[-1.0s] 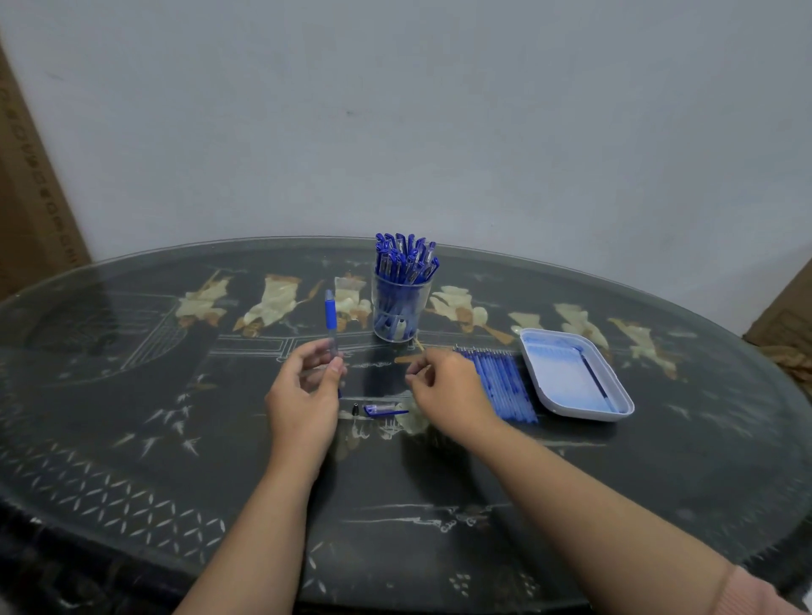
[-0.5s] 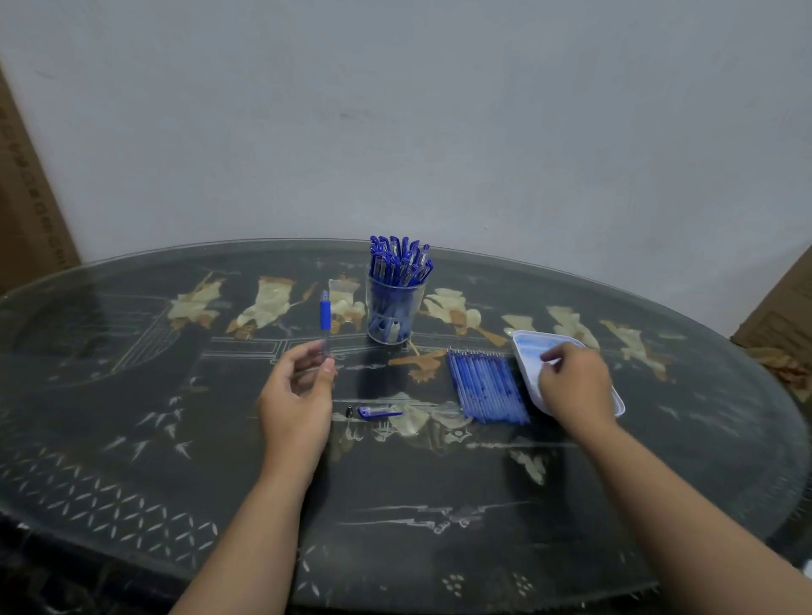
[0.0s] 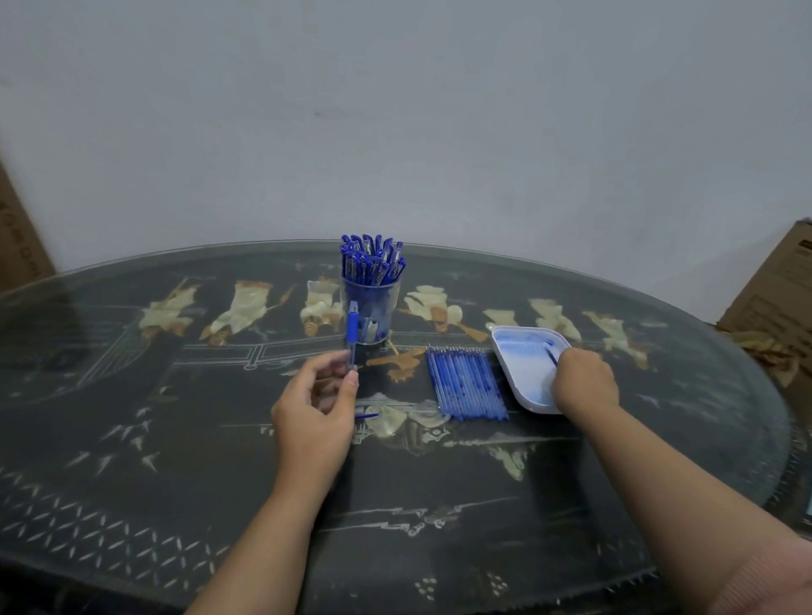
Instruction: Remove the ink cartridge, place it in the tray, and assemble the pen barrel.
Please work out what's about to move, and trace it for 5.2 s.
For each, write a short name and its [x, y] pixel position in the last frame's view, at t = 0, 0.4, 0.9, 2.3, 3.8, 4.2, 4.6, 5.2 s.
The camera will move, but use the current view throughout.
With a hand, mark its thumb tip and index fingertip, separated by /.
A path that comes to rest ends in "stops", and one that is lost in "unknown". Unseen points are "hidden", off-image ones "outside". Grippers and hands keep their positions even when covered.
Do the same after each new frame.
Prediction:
clear pen barrel with blue grip: [351, 345] [353, 346] [376, 365] [383, 364] [352, 369] stops
blue ink cartridge: [554, 359] [519, 296] [469, 290] [430, 315] hidden hidden hidden hidden
left hand: [355, 379]/[353, 359] [351, 379]/[355, 357] [358, 388]/[375, 363] [362, 389]/[379, 361] [329, 392]/[350, 368] [331, 392]/[351, 369] [332, 392]/[352, 371] [336, 394]/[358, 360]
right hand: [578, 380]/[571, 373] [525, 321]/[511, 308] [452, 303]/[449, 286] [422, 332]/[415, 329] [400, 334]/[398, 331] [378, 343]/[389, 330] [378, 341]/[383, 325] [386, 341]/[384, 322]

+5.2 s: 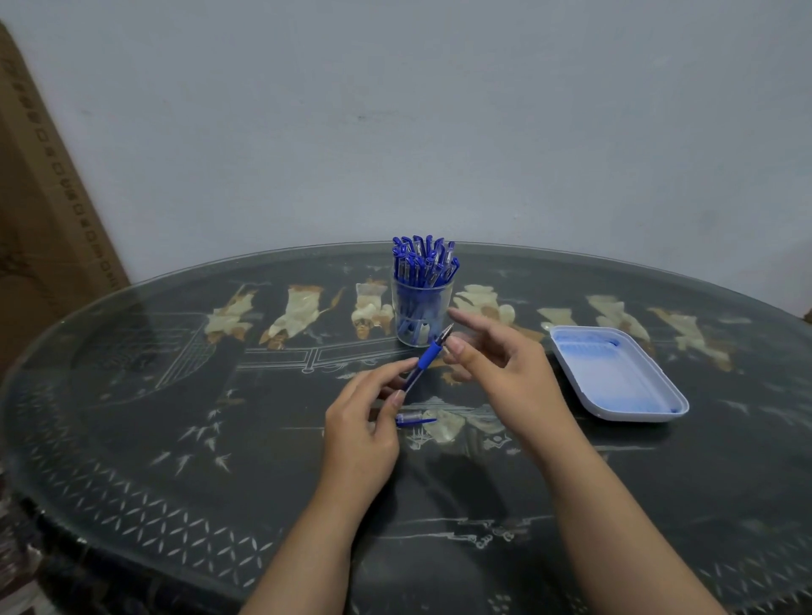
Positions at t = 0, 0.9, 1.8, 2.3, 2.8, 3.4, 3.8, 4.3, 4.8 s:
clear pen barrel with blue grip: [417, 373] [419, 377] [388, 356] [407, 370] [406, 368] [401, 365] [403, 366] [495, 257] [446, 275]
clear pen cap with blue clip: [414, 421] [414, 421] [455, 354] [425, 312] [415, 323] [406, 324] [411, 325] [543, 220] [469, 240]
small metal pen tip cone: [447, 332] [451, 342] [398, 315] hidden hidden hidden hidden hidden hidden
left hand: [395, 399]/[419, 365] [396, 402]/[422, 370] [378, 392]/[388, 356] [396, 403]/[407, 376] [396, 403]/[404, 365] [394, 401]/[398, 369] [393, 400]/[397, 368] [366, 401]/[360, 370] [367, 404]/[363, 384]
right hand: [446, 345]/[443, 325] [444, 346]/[440, 339] [455, 359]/[450, 329] [427, 314]/[422, 288] [417, 331]/[414, 317] [406, 336]/[407, 331] [406, 346]/[408, 310] [523, 238]/[565, 200] [466, 250]/[480, 229]

